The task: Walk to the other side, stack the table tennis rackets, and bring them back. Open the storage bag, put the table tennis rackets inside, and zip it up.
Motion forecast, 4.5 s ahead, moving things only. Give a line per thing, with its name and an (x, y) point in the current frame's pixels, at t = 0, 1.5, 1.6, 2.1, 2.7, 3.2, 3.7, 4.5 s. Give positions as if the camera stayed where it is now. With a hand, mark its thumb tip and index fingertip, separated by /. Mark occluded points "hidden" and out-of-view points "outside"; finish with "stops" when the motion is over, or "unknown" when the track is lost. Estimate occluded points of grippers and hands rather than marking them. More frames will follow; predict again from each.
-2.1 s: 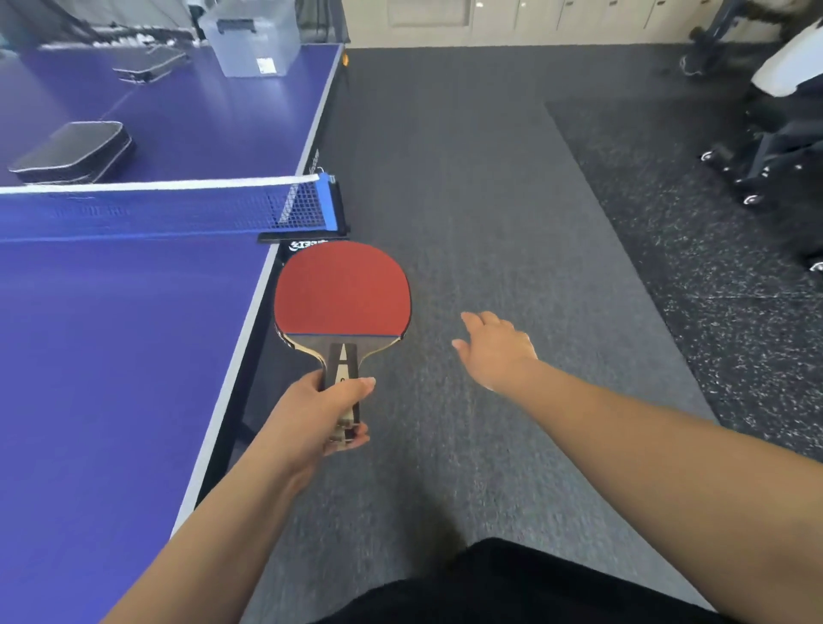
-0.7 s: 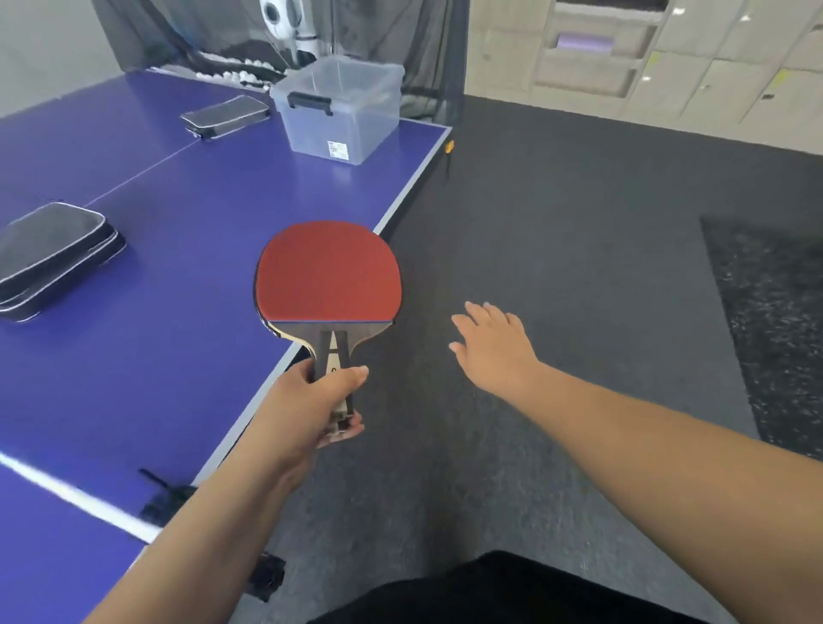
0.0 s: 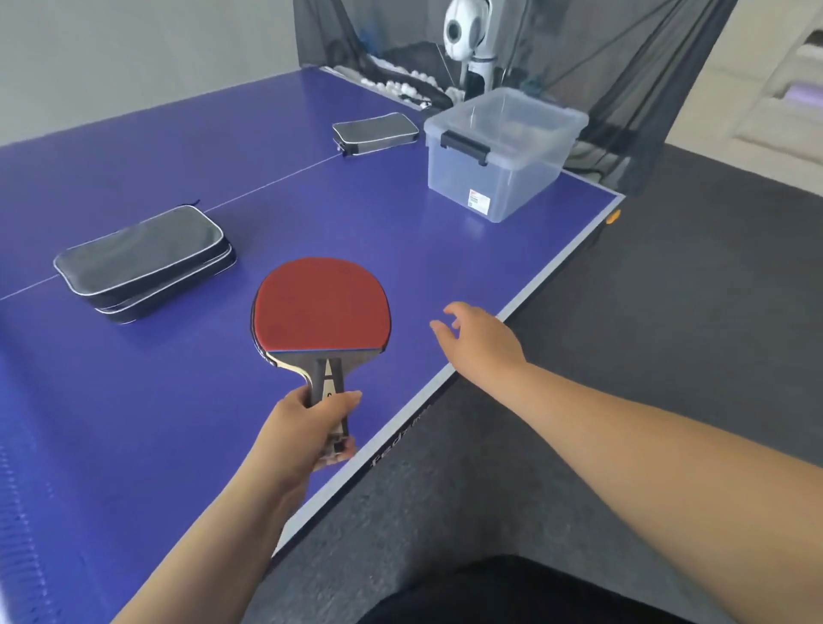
stack of red table tennis rackets: (323, 332) (140, 342) (139, 347) (150, 361) stops
left hand: (358, 394)/(345, 405) (178, 351)/(176, 364) (175, 360)/(169, 371) (195, 379)/(182, 384) (169, 382)/(120, 384) (278, 312)/(254, 297) (433, 245)/(415, 227) (449, 143)/(432, 132)
right hand: (436, 320)/(449, 307) (152, 313)/(153, 296) (151, 321)/(152, 305) (159, 337)/(167, 334) (195, 325)/(199, 302) (356, 278)/(357, 257) (493, 224)/(491, 208) (493, 129)/(489, 113)

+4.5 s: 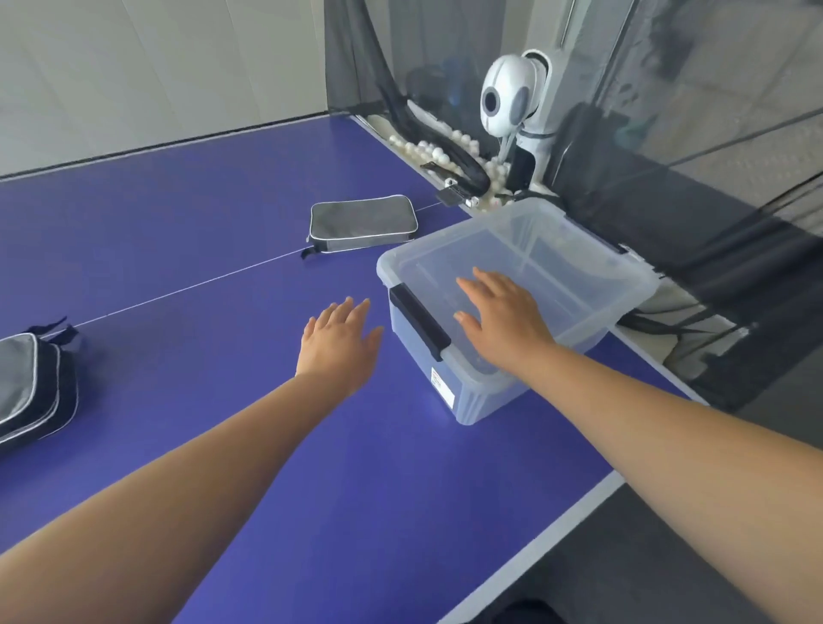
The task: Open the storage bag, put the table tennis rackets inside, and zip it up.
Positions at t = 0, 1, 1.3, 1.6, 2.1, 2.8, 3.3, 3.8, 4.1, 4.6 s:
grey zippered racket bag with white piping: (363, 223) (363, 223) (363, 223) (357, 226) (349, 238) (362, 208) (298, 240) (143, 355) (122, 396) (162, 449)
left hand: (376, 325)/(362, 295) (431, 235)/(403, 263) (431, 239)/(398, 265) (437, 232)/(398, 266) (438, 232)/(398, 265) (423, 235)/(401, 242) (296, 289)/(258, 311) (94, 400)/(73, 408) (62, 459)/outside (65, 513)/outside
right hand: (460, 310)/(465, 275) (411, 207)/(411, 196) (395, 222)/(416, 219) (392, 228)/(413, 220) (396, 229)/(394, 216) (408, 193)/(401, 169) (364, 230)/(364, 201) (186, 368)/(186, 326) (185, 404)/(197, 343) (119, 379)/(112, 346)

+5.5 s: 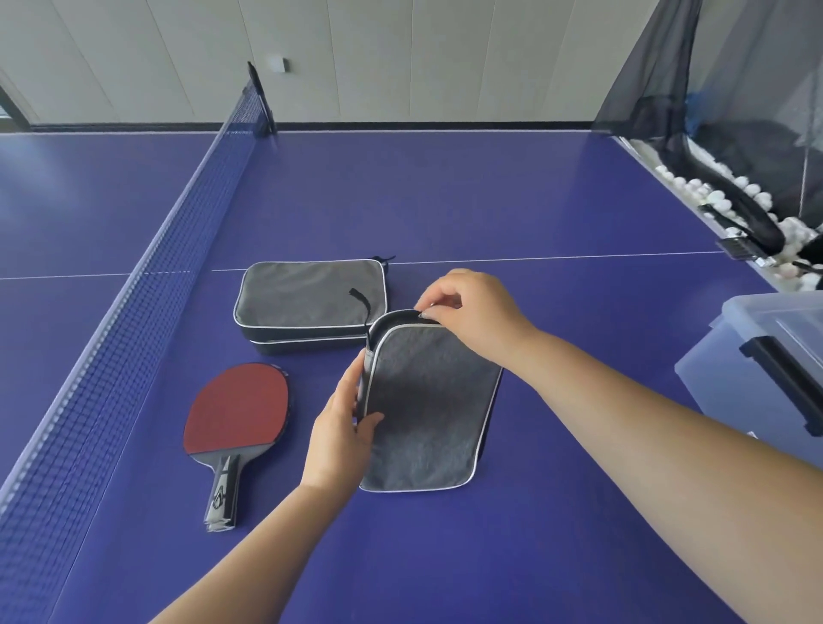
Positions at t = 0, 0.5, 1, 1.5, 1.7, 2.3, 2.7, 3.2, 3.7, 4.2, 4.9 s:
grey zippered racket bag with white piping: (430, 401) (414, 405) (419, 390) (378, 345) (389, 340) (402, 334) (385, 313) (402, 319) (484, 398) (505, 418) (512, 409)
left hand: (375, 413)/(369, 350) (349, 394)/(348, 354) (357, 369)/(350, 336) (318, 362)/(297, 337) (330, 357)/(304, 331) (378, 366)/(350, 335) (382, 344)/(341, 334) (393, 350)/(360, 329) (447, 402)/(414, 343) (472, 433)/(447, 385) (475, 430)/(448, 387)
right hand: (428, 308)/(418, 310) (475, 306)/(469, 306) (505, 309)/(500, 310) (492, 338)/(492, 342) (498, 342)/(498, 346) (528, 317)/(523, 321) (497, 348)/(496, 352) (512, 346)/(511, 346) (536, 398)/(545, 382) (540, 418)/(546, 410) (553, 375)/(559, 381)

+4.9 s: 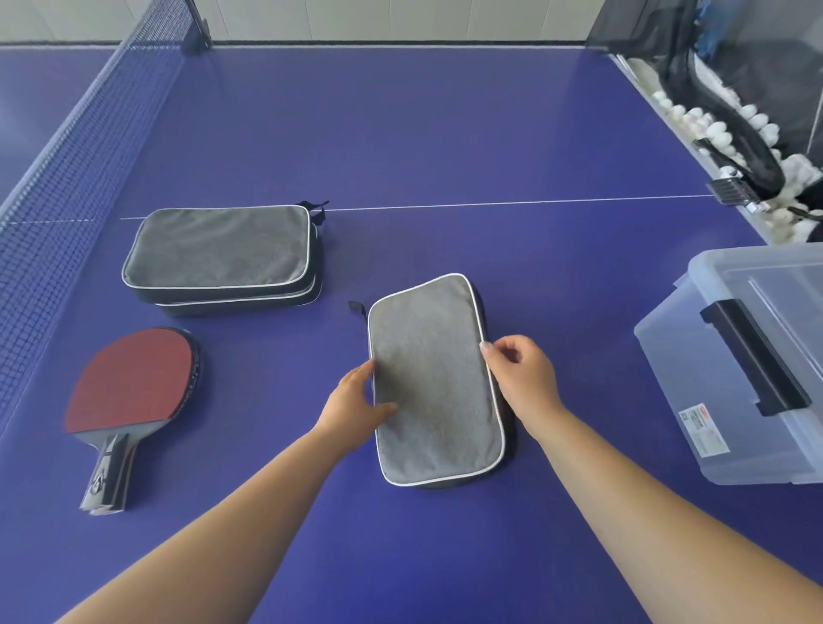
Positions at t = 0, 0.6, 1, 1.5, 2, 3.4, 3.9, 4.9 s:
stack of red table tennis rackets: (129, 404) (129, 404) (129, 404) (129, 404) (129, 404) (133, 403) (127, 396) (406, 383)
grey zippered racket bag with white piping: (437, 382) (382, 402) (375, 407) (361, 399) (356, 407) stops
left hand: (395, 404)/(373, 355) (308, 406)/(280, 348) (269, 444)/(249, 399) (241, 431)/(227, 396) (237, 433)/(226, 404) (128, 466)/(108, 472) (130, 465)/(116, 476) (414, 446)/(398, 446)
right hand: (483, 345)/(491, 350) (463, 374)/(464, 354) (472, 405)/(472, 380) (462, 398)/(462, 379) (458, 415)/(460, 387) (261, 457)/(262, 399) (305, 418)/(311, 379) (466, 444)/(468, 383)

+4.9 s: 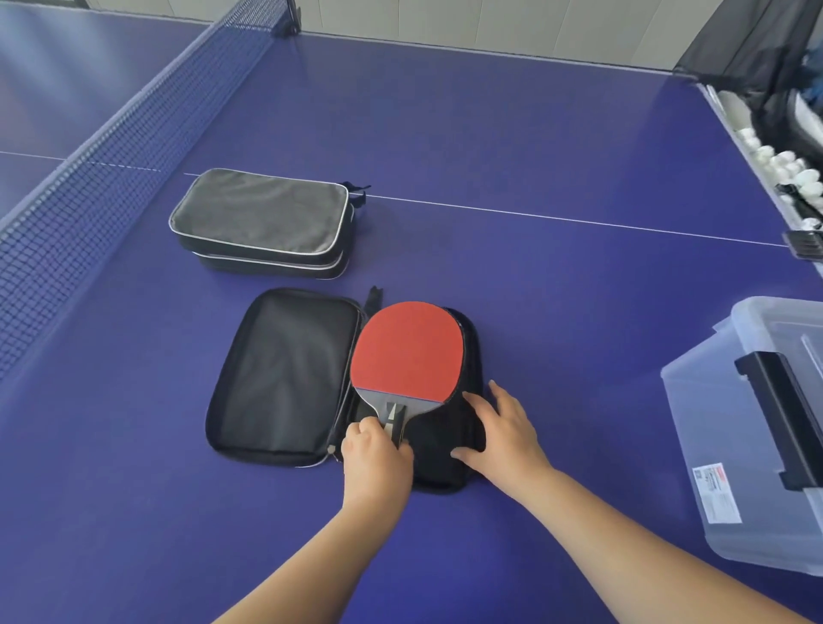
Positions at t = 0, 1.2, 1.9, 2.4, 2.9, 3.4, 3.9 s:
grey zippered racket bag with white piping: (347, 386) (347, 386) (347, 386) (347, 386) (347, 386) (327, 378) (365, 373)
left hand: (398, 436)/(383, 432) (422, 468)/(391, 431) (378, 500)/(391, 473) (344, 497)/(372, 474) (226, 425)/(191, 403) (194, 402)/(195, 390) (317, 427)/(313, 382)
right hand: (452, 447)/(468, 387) (453, 454)/(466, 385) (452, 459)/(467, 385) (440, 461)/(463, 398) (428, 420)/(453, 374) (404, 413)/(431, 374) (316, 335)/(333, 330)

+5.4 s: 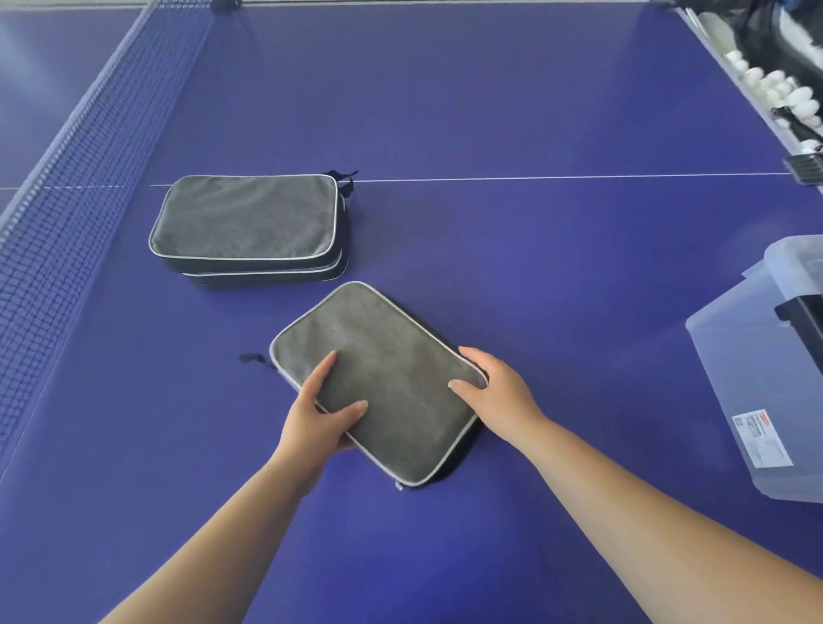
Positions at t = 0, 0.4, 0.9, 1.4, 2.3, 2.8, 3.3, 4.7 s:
grey zippered racket bag with white piping: (379, 382) (348, 381) (357, 386) (350, 395) (333, 395) (332, 401) (334, 395) (361, 382)
left hand: (364, 403)/(335, 353) (367, 402)/(302, 394) (380, 403)/(313, 404) (373, 410)/(307, 410) (332, 424)/(284, 383) (325, 432)/(284, 384) (329, 405)/(276, 379) (383, 390)/(298, 374)
right hand: (452, 379)/(462, 344) (447, 428)/(462, 409) (448, 428)/(457, 427) (464, 439)/(463, 446) (451, 433)/(450, 440) (466, 411)/(463, 422) (446, 428)/(445, 434) (448, 416)/(447, 420)

